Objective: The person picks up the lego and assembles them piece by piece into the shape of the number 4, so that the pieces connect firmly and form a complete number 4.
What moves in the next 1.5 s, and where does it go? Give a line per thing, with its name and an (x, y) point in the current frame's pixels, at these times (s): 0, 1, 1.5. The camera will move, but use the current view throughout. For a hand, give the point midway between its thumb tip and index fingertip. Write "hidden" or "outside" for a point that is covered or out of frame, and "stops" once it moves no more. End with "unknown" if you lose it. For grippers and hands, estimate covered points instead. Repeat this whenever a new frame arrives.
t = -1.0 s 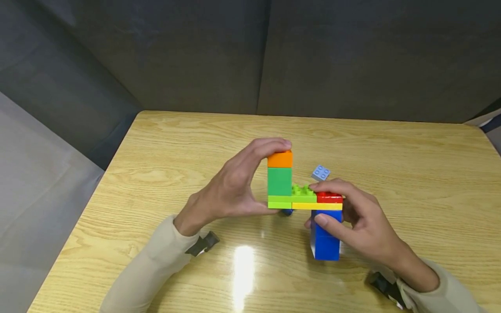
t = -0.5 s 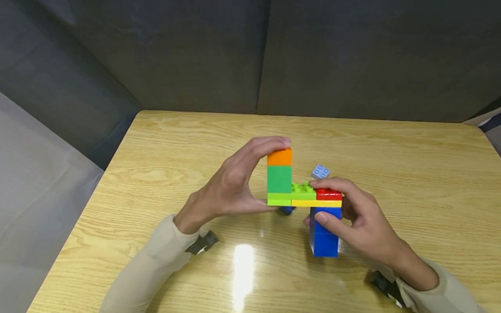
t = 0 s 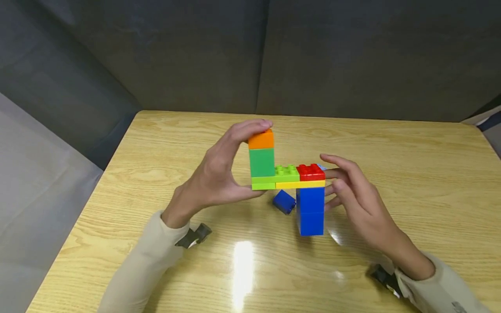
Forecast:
left hand: (276, 160) (269, 151) (268, 152)

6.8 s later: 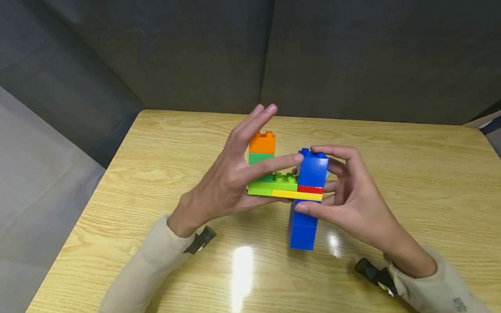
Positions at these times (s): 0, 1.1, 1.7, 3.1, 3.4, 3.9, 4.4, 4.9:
multicolored lego assembly: (286, 187) (287, 187) (293, 181) (295, 181) (294, 177) (284, 164) (278, 157) (277, 156)
dark blue lego brick: (313, 169) (315, 167) (321, 163) (325, 162) (324, 159) (311, 145) (304, 137) (302, 135)
left hand: (299, 176) (297, 180) (288, 161) (296, 171) (295, 170) (287, 158) (280, 150) (279, 149)
right hand: (313, 177) (314, 176) (320, 170) (324, 167) (323, 164) (334, 148) (329, 146) (320, 152)

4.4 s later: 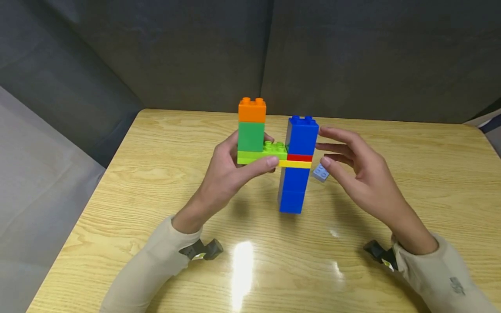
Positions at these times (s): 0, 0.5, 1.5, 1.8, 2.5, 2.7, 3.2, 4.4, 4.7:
multicolored lego assembly: (276, 156) (275, 155) (276, 156) (276, 157) (276, 156) (275, 156) (276, 155) (283, 165) (285, 166)
dark blue lego brick: (302, 136) (301, 135) (302, 136) (302, 136) (301, 136) (302, 136) (302, 134) (310, 147) (312, 150)
light blue lego brick: (321, 173) (321, 173) (321, 173) (321, 173) (324, 180) (321, 169) (328, 145) (332, 123) (331, 126)
left hand: (279, 150) (278, 149) (278, 150) (278, 150) (277, 150) (277, 150) (278, 149) (284, 157) (286, 158)
right hand: (328, 145) (319, 152) (324, 174) (324, 177) (328, 180) (324, 170) (328, 144) (339, 114) (340, 117)

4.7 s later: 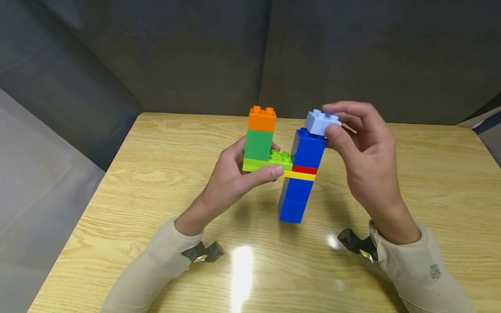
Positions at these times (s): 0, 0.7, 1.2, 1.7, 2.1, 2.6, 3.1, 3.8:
dark blue lego brick: (308, 150) (308, 149) (308, 150) (306, 152) (309, 152) (308, 152) (307, 152) (303, 140)
light blue lego brick: (323, 123) (317, 123) (317, 125) (315, 126) (317, 128) (316, 128) (314, 129) (305, 114)
right hand: (334, 117) (310, 132) (309, 136) (319, 124) (309, 136) (306, 141) (305, 141) (310, 153)

